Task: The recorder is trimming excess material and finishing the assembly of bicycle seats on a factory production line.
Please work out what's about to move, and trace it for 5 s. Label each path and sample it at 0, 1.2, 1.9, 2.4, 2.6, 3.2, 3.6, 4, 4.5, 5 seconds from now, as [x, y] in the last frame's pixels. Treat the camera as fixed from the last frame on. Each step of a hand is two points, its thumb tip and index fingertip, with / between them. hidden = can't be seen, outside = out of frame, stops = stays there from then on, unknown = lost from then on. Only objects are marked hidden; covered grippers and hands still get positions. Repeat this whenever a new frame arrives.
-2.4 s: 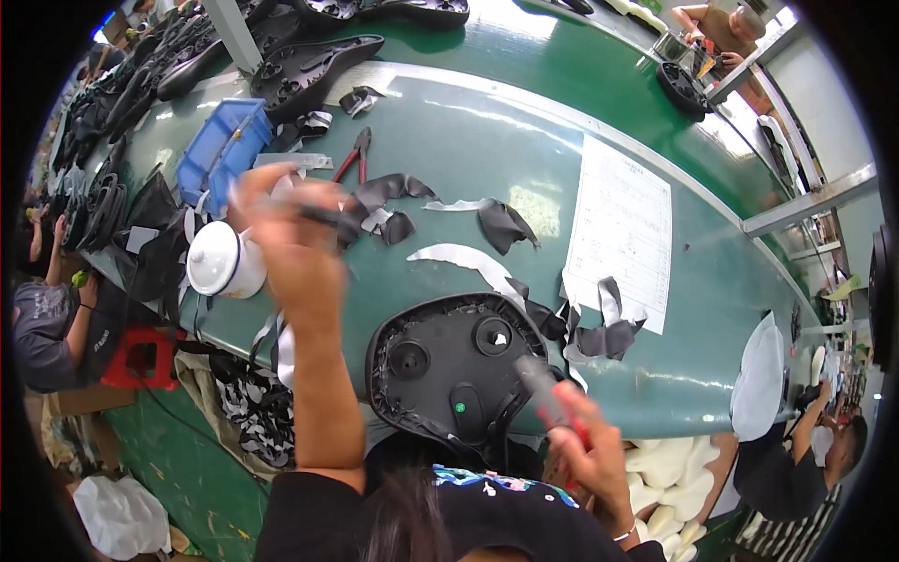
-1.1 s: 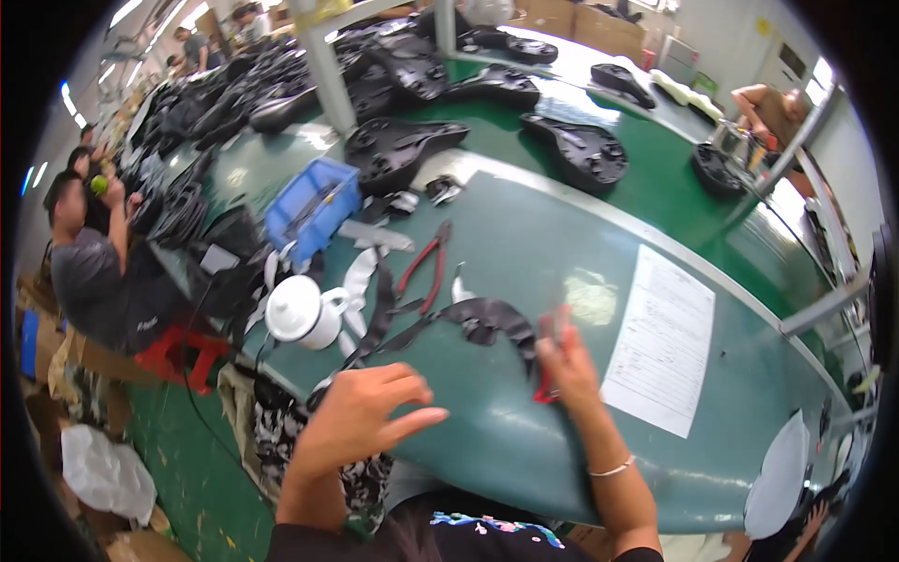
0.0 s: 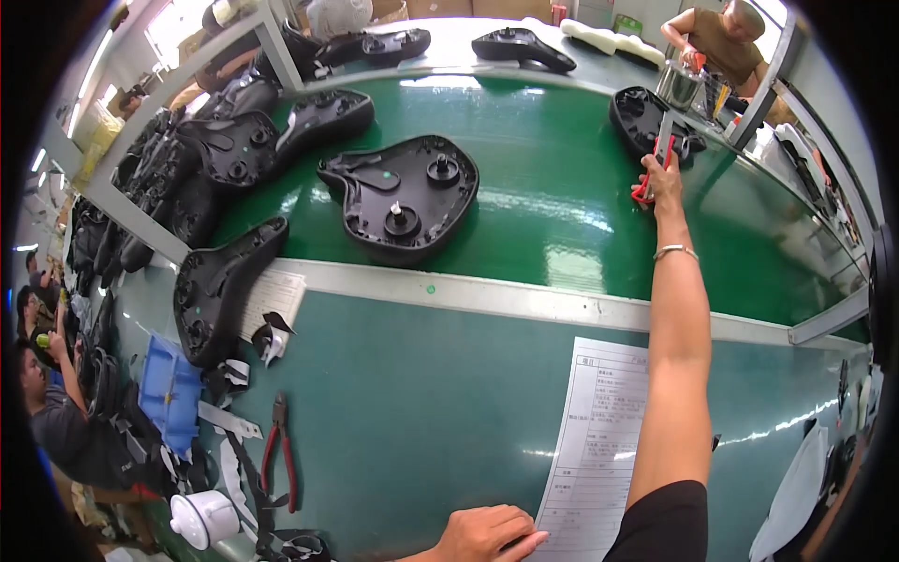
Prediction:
red utility knife: [656, 162] outside outside outside outside outside outside outside [574, 536] [574, 536]
black bicycle seat: [646, 124] outside outside outside outside outside outside outside [338, 295] [388, 277]
black and grey trimmed strip: hidden hidden outside [398, 533] outside [406, 559] hidden hidden hidden hidden
long black trimmed strip: hidden hidden hidden hidden hidden hidden outside [243, 498] hidden hidden
left hand: [541, 534]/[527, 533] outside outside [373, 509]/[383, 516] outside outside/[356, 559] [265, 541]/outside outside/[380, 549] [299, 339]/[314, 330] outside
right hand: [645, 157]/[658, 147] outside outside outside outside/[492, 561] outside outside outside outside outside

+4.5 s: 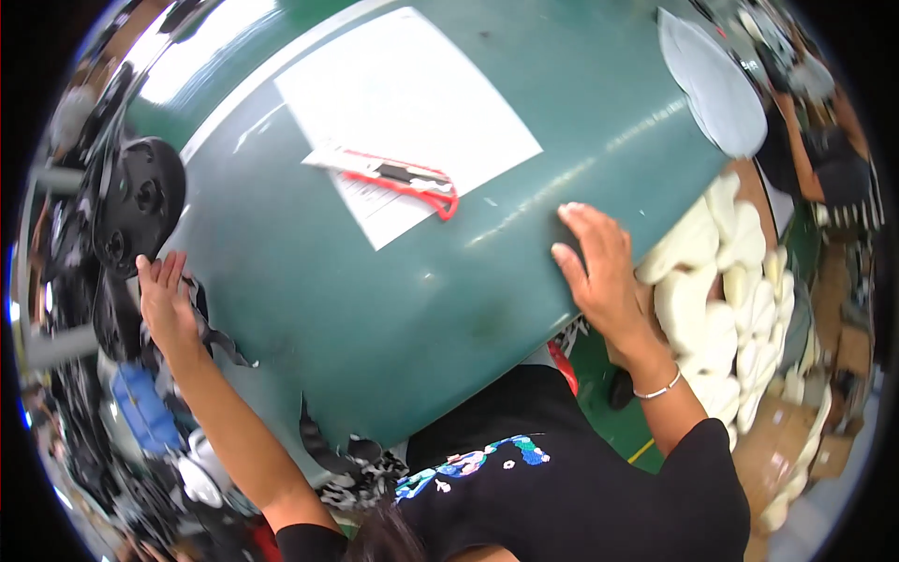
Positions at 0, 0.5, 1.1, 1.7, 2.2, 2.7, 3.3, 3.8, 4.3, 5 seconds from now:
black bicycle seat: [140, 204] [147, 178] stops
left hand: [147, 255]/[162, 250] [593, 194]/[589, 177] [609, 245]/[614, 194] [616, 234]/[618, 189] [600, 245]/[614, 206] [605, 266]/[596, 214] [610, 257]/[594, 206] [606, 276]/[603, 231] [617, 253]/[614, 218] [539, 300]/[529, 281]
right hand: [559, 249]/[566, 212] [574, 282]/[572, 255] [536, 312]/[543, 305] [552, 337]/[551, 322] [546, 293]/[561, 282] [520, 284]/[529, 273] [489, 306]/[503, 291] [425, 239]/[436, 210] [482, 275]/[496, 237] [688, 466]/[731, 401]

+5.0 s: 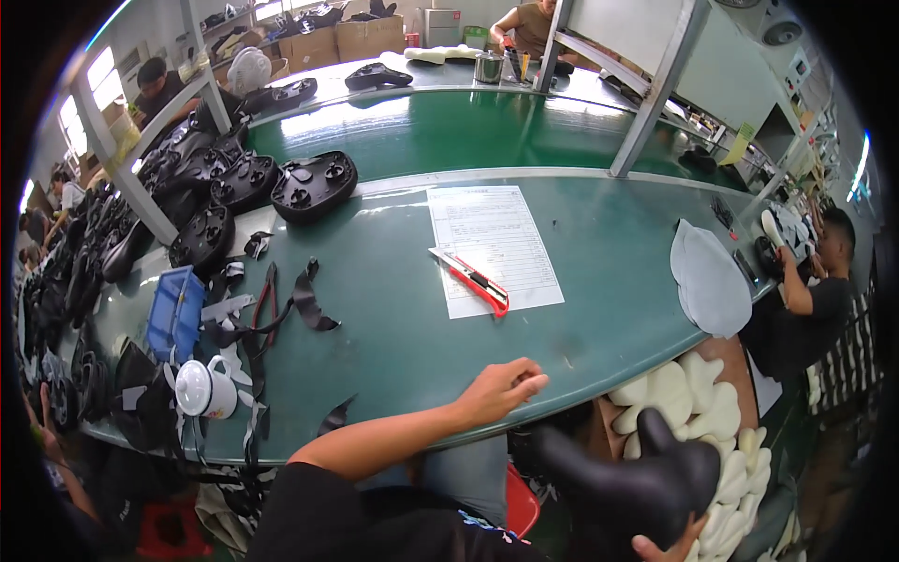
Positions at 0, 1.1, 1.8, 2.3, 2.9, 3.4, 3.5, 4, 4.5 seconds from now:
red utility knife: [473, 281] [476, 282] hidden hidden [439, 386] [429, 385] [457, 386] [466, 350] [435, 322]
black bicycle seat: [635, 481] [384, 324] [344, 365] [344, 360] [349, 360] [350, 360] [339, 360] [316, 351] [311, 342]
left hand: [542, 381]/[538, 376] [353, 308]/[359, 307] [392, 357]/[400, 346] [378, 400]/[372, 395] [373, 380]/[374, 380] [376, 375]/[375, 373] [398, 362]/[393, 362] [384, 337]/[381, 332] [362, 315]/[366, 318]
right hand: [638, 531]/[681, 493] [470, 278]/[476, 250] [611, 483]/[547, 441] [557, 481]/[533, 486] [457, 398]/[433, 354] [472, 386]/[419, 370] [479, 397]/[440, 375] [479, 366]/[458, 328] [453, 327]/[425, 311]

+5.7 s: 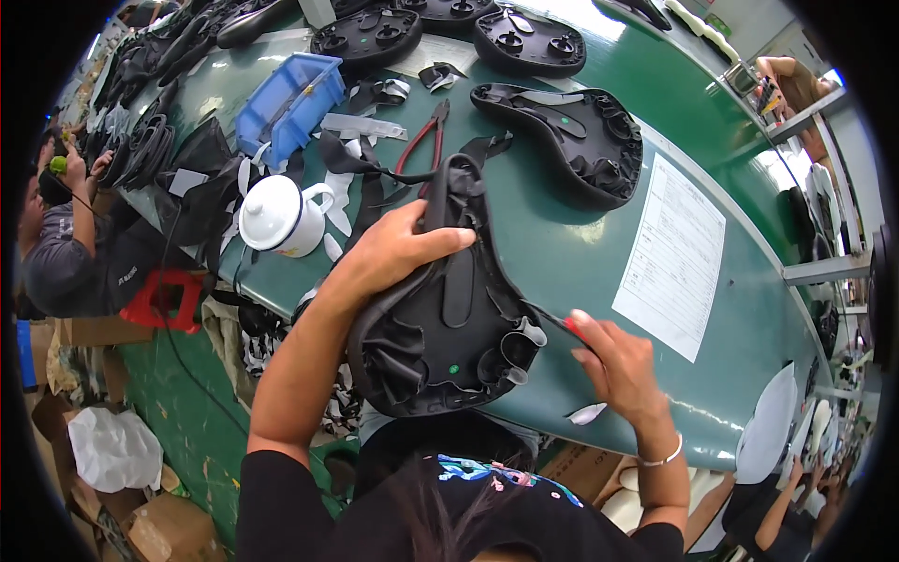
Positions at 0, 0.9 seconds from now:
red utility knife: [570, 329] [599, 290]
black bicycle seat: [447, 316] [448, 342]
crumpled black and white cover scrap: [517, 348] [552, 332]
left hand: [469, 236]/[456, 233] [398, 296]/[365, 267]
right hand: [578, 352]/[581, 302] [574, 317]/[608, 262]

